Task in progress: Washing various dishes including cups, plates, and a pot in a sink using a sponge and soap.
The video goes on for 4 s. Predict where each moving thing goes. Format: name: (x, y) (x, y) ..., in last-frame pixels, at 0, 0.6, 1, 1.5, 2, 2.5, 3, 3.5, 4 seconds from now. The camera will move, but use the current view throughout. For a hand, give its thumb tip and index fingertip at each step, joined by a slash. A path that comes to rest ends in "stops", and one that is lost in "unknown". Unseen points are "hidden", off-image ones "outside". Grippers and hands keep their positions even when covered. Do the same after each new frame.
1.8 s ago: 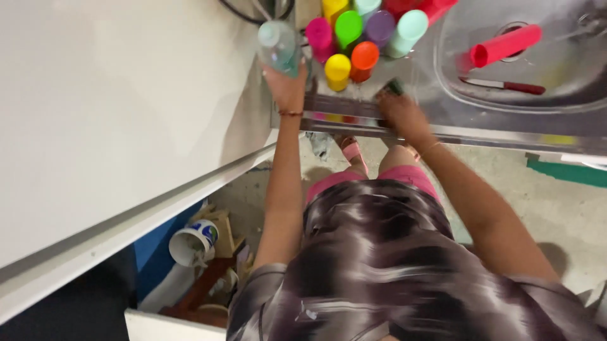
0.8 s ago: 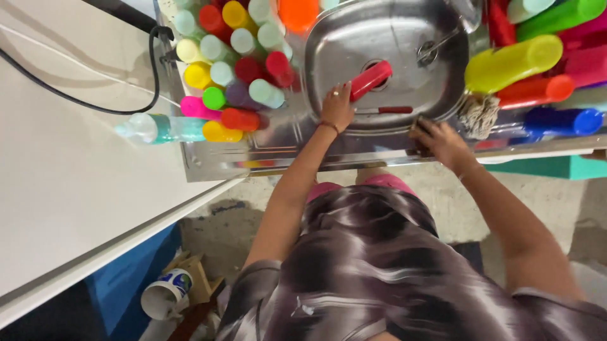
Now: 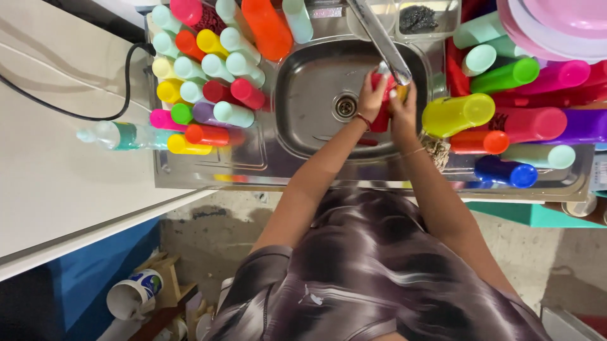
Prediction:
yellow and green sponge: (401, 93) hidden hidden hidden (406, 97) (392, 130) (389, 137) (372, 94) hidden
red plastic cup: (381, 99) (377, 106) (369, 111) (366, 103) (374, 98) (369, 108) (316, 124) (220, 136) (217, 132)
chrome faucet spout: (379, 40) (379, 40) (379, 40) (379, 40) (379, 40) (379, 40) (379, 40) (379, 40) (357, 36)
left hand: (387, 71)/(377, 67) (390, 128)/(378, 99) (381, 127)/(376, 97) (363, 119)/(364, 90) (372, 109)/(369, 85) (374, 129)/(365, 107) (333, 130)/(327, 120) (228, 132)/(208, 121) (417, 86)/(423, 56)
right hand: (390, 92)/(409, 76) (377, 76)/(389, 70) (372, 78)/(380, 88) (367, 79)/(376, 96) (413, 90)/(420, 84) (393, 115)/(404, 115) (386, 119)/(390, 120) (362, 96)/(365, 92) (373, 107)/(374, 113)

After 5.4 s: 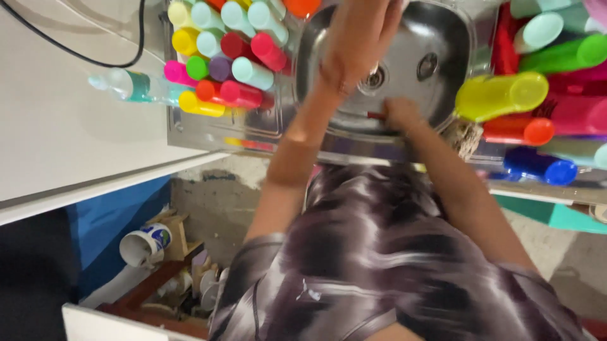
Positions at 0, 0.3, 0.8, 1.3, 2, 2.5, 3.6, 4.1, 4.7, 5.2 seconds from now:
yellow and green sponge: hidden (376, 108) (373, 98) (382, 71) (385, 89) hidden (557, 187) (536, 134) (460, 107) (409, 230)
red-handled knife: (372, 116) (370, 99) (366, 93) (373, 101) (361, 106) (344, 115) hidden hidden hidden outside
left hand: (397, 7)/outside (364, 113)/(363, 121) (362, 90)/(367, 105) (368, 113)/(366, 118) (368, 94)/(371, 94) (351, 116)/(351, 113) unknown
right hand: (384, 124)/(387, 107) (372, 118)/(379, 105) (397, 78)/(382, 79) (398, 56)/(393, 57) (407, 68)/(405, 66) unknown

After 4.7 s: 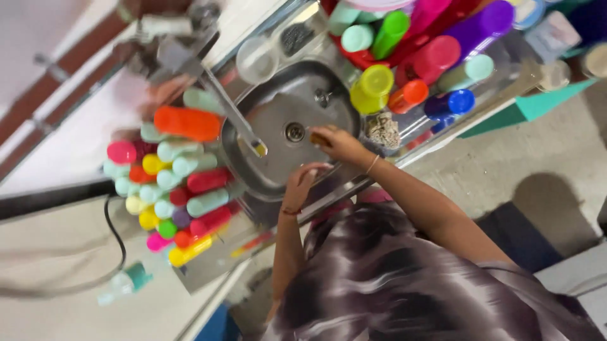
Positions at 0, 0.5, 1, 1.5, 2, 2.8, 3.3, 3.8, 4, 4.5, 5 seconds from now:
yellow and green sponge: (321, 138) (360, 244) (374, 299) hidden hidden hidden outside stops
black baking tray: hidden hidden hidden outside outside outside outside outside outside (392, 300) (349, 196)
white plate with purple lines: hidden hidden hidden outside outside outside outside outside outside (410, 305) (346, 183)
small black bowl: hidden hidden hidden outside outside outside outside outside outside (376, 291) (324, 189)
red-handled spoon: hidden hidden hidden hidden outside outside outside outside outside (349, 298) (307, 207)
left hand: (316, 167)/(327, 163) (290, 195)/(301, 185) (282, 204)/(288, 177) outside outside outside outside outside outside (343, 310)/(335, 287) (316, 222)/(304, 209)
right hand: (319, 146)/(310, 127) (329, 187)/(328, 167) (321, 216)/(324, 208) outside outside outside outside outside outside (432, 329)/(441, 311) (371, 188)/(375, 171)

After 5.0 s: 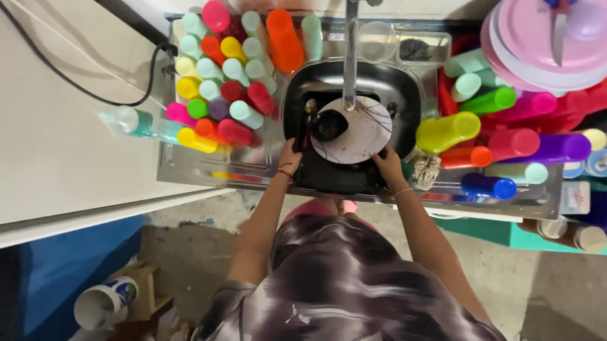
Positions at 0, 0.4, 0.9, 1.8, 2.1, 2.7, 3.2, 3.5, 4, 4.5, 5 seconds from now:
clear bottle of turquoise dish soap: (142, 124) (142, 124) (142, 124) (142, 124) (145, 123) (159, 131) (240, 91) (304, 79) (312, 83) (289, 137) (158, 173)
yellow and green sponge: (408, 170) (399, 169) (388, 168) (354, 119) (338, 112) (354, 131) (338, 145) (343, 149) (344, 147) (353, 148) (362, 139)
black baking tray: (343, 147) (341, 141) (327, 141) stops
white plate with purple lines: (352, 130) (349, 115) (337, 113) stops
small black bowl: (328, 126) (327, 103) (324, 91) stops
red-handled spoon: (306, 125) (307, 109) hidden hidden (289, 108) stops
left hand: (298, 151)/(296, 135) (302, 142)/(299, 126) (318, 59)/(330, 38) (298, 61)/(303, 44) (148, 130)/(117, 138) (158, 133)/(121, 133) (299, 120)/(312, 110) (323, 124)/(344, 112) (329, 117)/(343, 106) (292, 134)/(299, 117) (170, 160)/(131, 187)
right hand: (368, 149)/(379, 142) (380, 149)/(387, 140) (378, 182)/(396, 170) (343, 125)/(355, 105) (326, 109)/(326, 96) (342, 113)/(351, 117) (343, 120)/(326, 120) (346, 120)/(330, 121) (348, 121)/(329, 123) (355, 118)/(334, 127) (357, 138)/(350, 125)

